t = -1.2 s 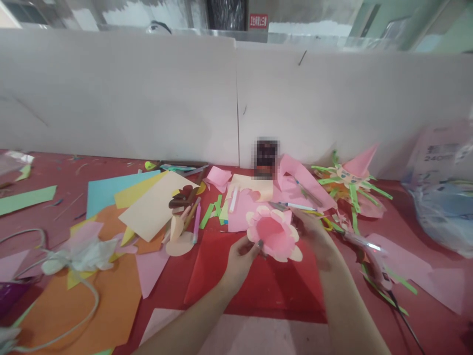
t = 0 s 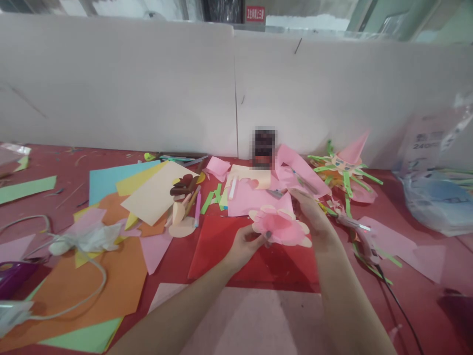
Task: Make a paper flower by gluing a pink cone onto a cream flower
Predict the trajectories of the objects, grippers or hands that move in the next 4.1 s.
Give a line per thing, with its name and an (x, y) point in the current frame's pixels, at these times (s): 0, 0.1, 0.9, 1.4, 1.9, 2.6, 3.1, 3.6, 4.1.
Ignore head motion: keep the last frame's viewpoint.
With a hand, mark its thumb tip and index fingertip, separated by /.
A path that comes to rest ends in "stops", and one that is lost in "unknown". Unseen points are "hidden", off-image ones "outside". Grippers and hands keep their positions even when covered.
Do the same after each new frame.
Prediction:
pink and cream paper cone flower: (279, 227) (279, 229) (275, 223) (266, 210) (270, 211) (272, 217) (271, 216) (275, 223) (274, 227)
left hand: (269, 235)/(269, 243) (270, 235)/(268, 244) (264, 228)/(263, 239) (260, 224)/(261, 228) (264, 228)/(265, 231) (258, 225)/(255, 236) (256, 222)/(255, 223) (260, 225)/(262, 225) (258, 224)/(251, 235)
right hand: (288, 191)/(283, 193) (289, 190)/(284, 193) (285, 191)/(280, 191) (303, 204)/(279, 204) (288, 221)/(286, 221) (291, 223)/(288, 228) (287, 224)/(287, 225) (295, 222)/(294, 222) (294, 222)/(293, 222)

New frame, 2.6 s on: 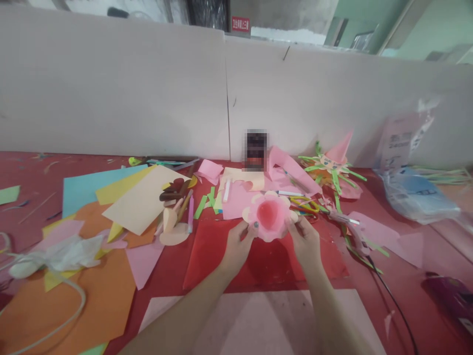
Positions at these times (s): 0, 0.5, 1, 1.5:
pink and cream paper cone flower: (269, 216) (269, 216) (273, 222) (272, 226)
left hand: (255, 225)/(254, 237) (254, 222)/(253, 223) (258, 225)/(260, 225) (256, 225)/(249, 236)

